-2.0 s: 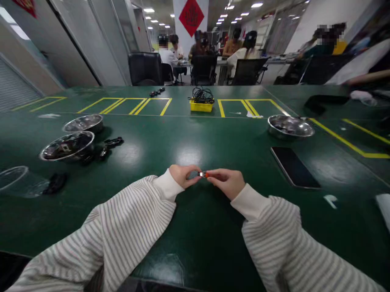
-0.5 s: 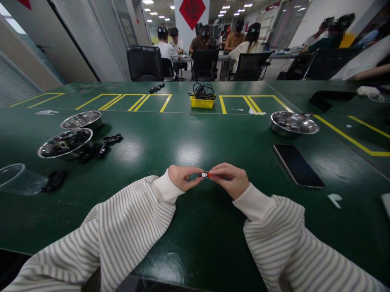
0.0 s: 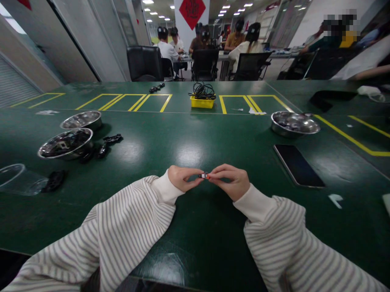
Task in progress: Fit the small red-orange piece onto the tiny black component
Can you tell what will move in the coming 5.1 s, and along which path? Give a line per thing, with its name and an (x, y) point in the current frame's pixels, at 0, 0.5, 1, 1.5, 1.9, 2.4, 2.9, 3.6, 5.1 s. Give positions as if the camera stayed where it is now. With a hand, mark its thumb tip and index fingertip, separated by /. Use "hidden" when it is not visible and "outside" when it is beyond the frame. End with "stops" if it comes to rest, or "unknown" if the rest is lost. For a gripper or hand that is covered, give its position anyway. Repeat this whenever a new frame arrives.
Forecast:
tiny black and silver component: (202, 176) (203, 176) (204, 176) (195, 164) (144, 140) (168, 149) (200, 175) stops
small red-orange piece: (207, 176) (209, 175) (208, 176) (200, 163) (147, 139) (142, 140) (142, 140) (188, 165) (207, 178)
left hand: (202, 178)/(202, 173) (202, 179)/(202, 172) (201, 180)/(201, 174) (194, 167)/(193, 161) (147, 143)/(143, 138) (168, 152)/(164, 149) (164, 147)/(159, 142) (187, 167)/(189, 163) (202, 181)/(201, 174)
right hand: (210, 180)/(208, 178) (212, 178)/(208, 176) (211, 180)/(207, 176) (215, 174)/(210, 168) (216, 175)/(211, 174) (215, 175)/(210, 174) (212, 177)/(214, 175) (210, 176)/(207, 176) (209, 182)/(206, 177)

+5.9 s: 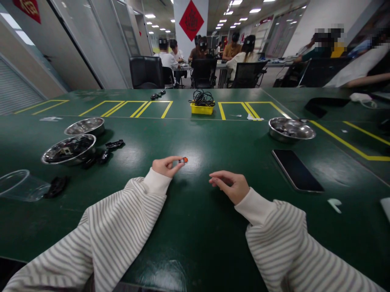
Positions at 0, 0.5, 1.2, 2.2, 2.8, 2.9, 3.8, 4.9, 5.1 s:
tiny black and silver component: (181, 161) (144, 150) (206, 178) stops
small red-orange piece: (185, 160) (147, 149) (148, 148) (148, 148) (155, 146) (166, 149) (215, 175) stops
left hand: (183, 163)/(180, 158) (145, 152)/(143, 148) (209, 183)/(205, 175) (144, 151)/(139, 152) (157, 146)/(154, 144) (168, 150)/(166, 147) (205, 181)/(203, 176) stops
right hand: (215, 181)/(210, 177) (215, 184)/(208, 182) (221, 175)/(215, 172) (217, 178)/(211, 178) (216, 178)/(210, 178) stops

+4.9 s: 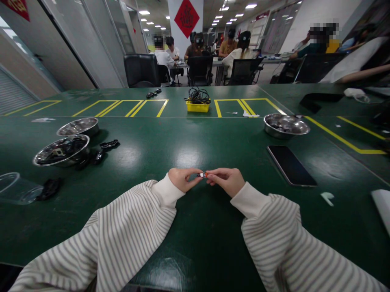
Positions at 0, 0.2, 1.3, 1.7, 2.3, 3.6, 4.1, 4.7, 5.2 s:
tiny black and silver component: (201, 174) (201, 176) (132, 151) (197, 177) (197, 180) (199, 179) (198, 177) (199, 180) (198, 176)
small red-orange piece: (208, 174) (207, 175) (136, 149) (134, 148) hidden (206, 179) (206, 177) (204, 180) (203, 176)
left hand: (200, 178)/(200, 173) (201, 179)/(201, 173) (132, 151)/(129, 147) (195, 179)/(193, 173) (138, 146)/(132, 149) (199, 183)/(197, 176) stops
right hand: (208, 178)/(206, 174) (208, 176)/(206, 174) (210, 178)/(207, 177) (219, 176)/(211, 176) (223, 182)/(222, 188) (206, 183)/(204, 178) (206, 181)/(205, 176) (206, 182)/(204, 178) (207, 180)/(204, 174)

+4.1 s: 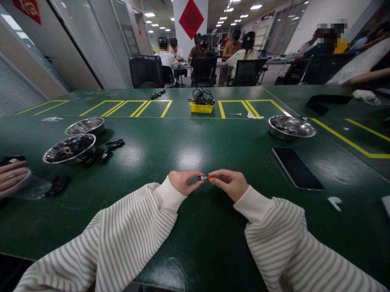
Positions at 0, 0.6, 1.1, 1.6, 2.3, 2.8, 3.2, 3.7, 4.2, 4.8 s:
tiny black and silver component: (202, 178) (203, 180) (202, 177) (139, 144) (179, 159) (206, 182) (206, 182) (207, 181) (207, 180) (207, 177)
small red-orange piece: (210, 178) (208, 180) (207, 177) (143, 144) (143, 147) (143, 147) (143, 147) (210, 180) (211, 178) (213, 176)
left hand: (202, 182)/(202, 176) (203, 183)/(203, 177) (203, 182)/(202, 176) (142, 146)/(138, 143) (178, 162)/(175, 159) (180, 156)/(175, 150) (145, 144)/(142, 150) (210, 184)/(211, 176) (205, 183)/(205, 178) (204, 181)/(205, 175)
right hand: (210, 182)/(209, 177) (210, 183)/(208, 179) (211, 181)/(208, 175) (215, 179)/(210, 168) (218, 178)/(211, 177) (222, 179)/(217, 182) (221, 179)/(215, 182) (212, 180)/(209, 176) (211, 177)/(214, 177) (213, 178)/(214, 174)

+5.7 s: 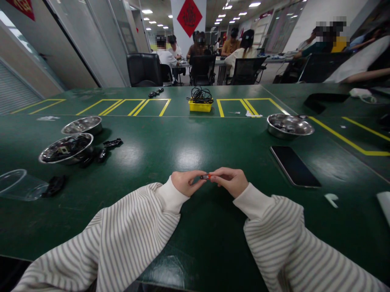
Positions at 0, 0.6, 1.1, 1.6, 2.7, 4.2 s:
tiny black and silver component: (204, 177) (204, 177) (165, 152) (135, 152) (197, 177) (201, 178)
small red-orange piece: (208, 177) (210, 177) (169, 151) (139, 150) hidden (208, 177)
left hand: (204, 181)/(204, 174) (204, 180)/(204, 174) (166, 155)/(164, 151) (134, 152)/(132, 147) (141, 150)/(135, 150) (201, 181)/(199, 176)
right hand: (211, 179)/(209, 176) (212, 179)/(210, 175) (216, 169)/(214, 174) (215, 172)/(211, 177) (220, 176)/(213, 173) (207, 182)/(206, 177)

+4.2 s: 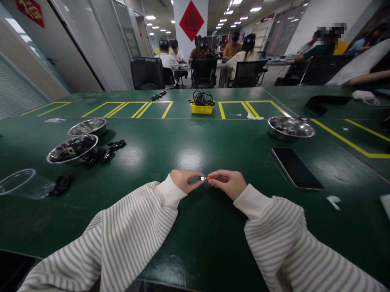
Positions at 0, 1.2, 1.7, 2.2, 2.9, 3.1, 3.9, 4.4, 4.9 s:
tiny black and silver component: (202, 178) (184, 160) (141, 153) (155, 151) (205, 175) stops
small red-orange piece: (209, 178) (189, 159) (146, 151) (150, 152) (156, 152) (158, 151) (215, 173) (212, 176) (211, 176)
left hand: (202, 182)/(201, 177) (186, 163)/(183, 158) (145, 154)/(141, 151) (157, 154)/(151, 152) (162, 153)/(156, 149) (162, 151)/(157, 151) (209, 181)/(203, 169) (208, 180)/(206, 174) (209, 182)/(206, 174)
right hand: (209, 183)/(208, 178) (216, 174)/(212, 171) (215, 178)/(211, 178) (215, 178)/(210, 178) (215, 177)/(210, 178) (214, 177)/(210, 177) (213, 176)/(215, 174) (213, 180)/(212, 176) (214, 180)/(213, 178)

